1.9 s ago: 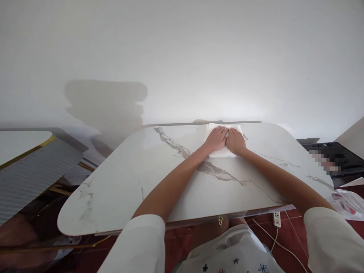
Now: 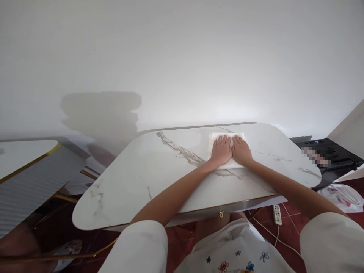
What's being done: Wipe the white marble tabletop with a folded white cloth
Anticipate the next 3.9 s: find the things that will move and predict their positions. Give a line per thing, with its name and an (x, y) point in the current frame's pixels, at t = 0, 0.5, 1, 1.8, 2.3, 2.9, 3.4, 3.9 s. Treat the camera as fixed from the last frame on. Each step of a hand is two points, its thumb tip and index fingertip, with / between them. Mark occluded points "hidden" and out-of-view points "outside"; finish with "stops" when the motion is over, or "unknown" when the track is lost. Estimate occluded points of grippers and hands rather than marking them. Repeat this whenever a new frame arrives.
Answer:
folded white cloth: (229, 150) (227, 174) (239, 165) (229, 133) (234, 131) (239, 135) (241, 154) (244, 172)
left hand: (229, 146)/(230, 137) (228, 170)/(228, 156) (242, 161)/(241, 149) (230, 129)/(231, 124) (236, 127)/(236, 122) (240, 131)/(240, 126) (245, 150)/(244, 140) (248, 167)/(246, 154)
right hand: (234, 145)/(233, 137) (232, 168)/(229, 155) (244, 159)/(241, 149) (234, 129)/(231, 124) (239, 125)/(236, 122) (243, 130)/(241, 126) (248, 148)/(245, 141) (250, 166)/(247, 154)

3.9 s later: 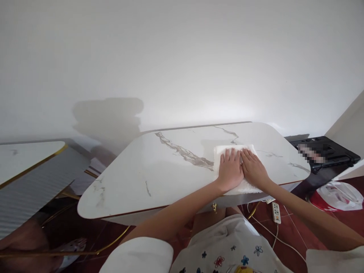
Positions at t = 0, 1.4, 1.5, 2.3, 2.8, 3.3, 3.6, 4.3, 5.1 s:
folded white cloth: (237, 168) (234, 131) (233, 131) (238, 128) (241, 137) (245, 152) (247, 164) (253, 155) (244, 133)
left hand: (240, 163)/(239, 151) (235, 127)/(236, 123) (235, 127)/(235, 123) (240, 125)/(240, 121) (244, 134)/(243, 128) (248, 147)/(247, 139) (252, 159)/(252, 148) (258, 151)/(257, 141) (246, 128)/(247, 124)
right hand: (242, 162)/(240, 151) (238, 127)/(236, 124) (237, 126)/(235, 123) (242, 125)/(241, 121) (246, 133)/(244, 129) (250, 147)/(247, 139) (254, 159)/(251, 148) (259, 149)/(256, 142) (249, 128)/(247, 124)

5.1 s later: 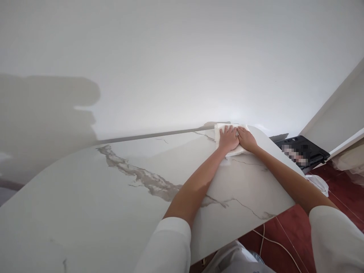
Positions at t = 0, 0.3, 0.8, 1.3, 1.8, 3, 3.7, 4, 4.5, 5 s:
folded white cloth: (233, 140) (230, 136) (234, 134) (239, 139) (248, 155) (263, 162) (240, 139) (237, 134) (251, 137) (265, 151)
left hand: (236, 135)/(236, 129) (233, 131)/(234, 126) (238, 130)/(237, 124) (244, 135)/(243, 129) (253, 151)/(250, 142) (270, 158)/(264, 146) (245, 133)/(241, 127) (243, 129)/(239, 124) (256, 133)/(252, 126) (272, 147)/(266, 138)
right hand: (239, 134)/(236, 129) (236, 131)/(233, 126) (240, 129)/(236, 125) (245, 134)/(241, 129) (254, 149)/(248, 141) (269, 155)/(261, 146) (245, 132)/(240, 127) (243, 129)/(238, 124) (255, 132)/(251, 127) (270, 146)/(264, 139)

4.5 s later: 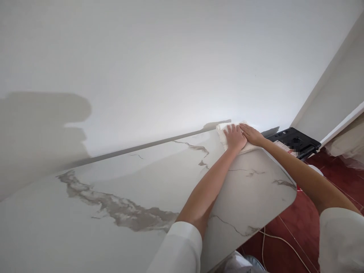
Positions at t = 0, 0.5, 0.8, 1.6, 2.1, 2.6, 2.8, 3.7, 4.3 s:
folded white cloth: (237, 137) (252, 151) (262, 164) outside outside outside outside (42, 196) (80, 179)
left hand: (241, 132)/(238, 126) (257, 147)/(252, 138) (268, 161)/(261, 148) (135, 266)/(143, 225) outside outside outside (40, 189)/(55, 169) (76, 175)/(87, 160)
right hand: (241, 132)/(237, 126) (257, 145)/(251, 138) (267, 157)/(259, 148) (143, 261)/(145, 222) outside outside outside (36, 190)/(58, 168) (76, 177)/(92, 159)

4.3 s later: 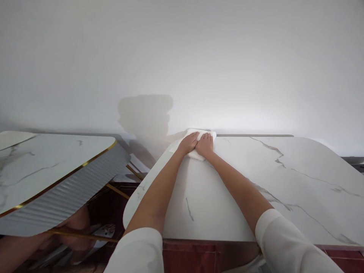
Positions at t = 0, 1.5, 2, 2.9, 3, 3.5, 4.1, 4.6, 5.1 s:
folded white cloth: (197, 143) (167, 198) (192, 176) (200, 144) (200, 144) (213, 142) (211, 153) (198, 179) (195, 206)
left hand: (196, 140)/(200, 134) (168, 192)/(175, 172) (190, 170)/(196, 156) (198, 139)/(201, 134) (199, 139)/(201, 134) (213, 139)/(214, 132) (211, 149)/(213, 141) (198, 173)/(202, 160) (196, 196)/(200, 177)
right hand: (200, 141)/(205, 134) (173, 194)/(180, 175) (196, 172)/(199, 159) (203, 140)/(205, 133) (203, 140)/(205, 133) (217, 140)/(219, 132) (215, 151)/(218, 141) (202, 176)/(207, 161) (203, 200)/(204, 179)

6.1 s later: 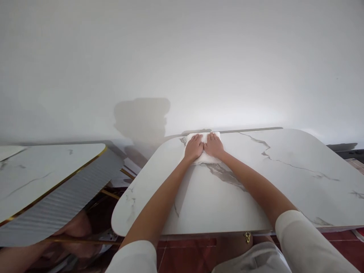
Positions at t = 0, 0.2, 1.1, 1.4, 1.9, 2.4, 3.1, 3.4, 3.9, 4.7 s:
folded white cloth: (204, 148) (204, 144) (216, 142) (215, 147) (209, 169) (206, 199) (220, 173) (216, 155) (216, 141) (226, 139)
left hand: (201, 142)/(203, 136) (202, 139)/(202, 133) (214, 137)/(215, 131) (215, 141)/(216, 135) (208, 162)/(209, 152) (204, 189)/(204, 170) (218, 166)/(217, 154) (215, 150)/(215, 141) (215, 137)/(216, 130) (227, 135)/(226, 129)
right hand: (206, 142)/(209, 134) (206, 140)/(208, 132) (218, 138)/(221, 130) (218, 142)/(221, 134) (211, 164)/(215, 152) (208, 191)/(210, 172) (223, 167)/(222, 155) (219, 151)/(220, 141) (219, 136)/(219, 129) (230, 135)/(231, 129)

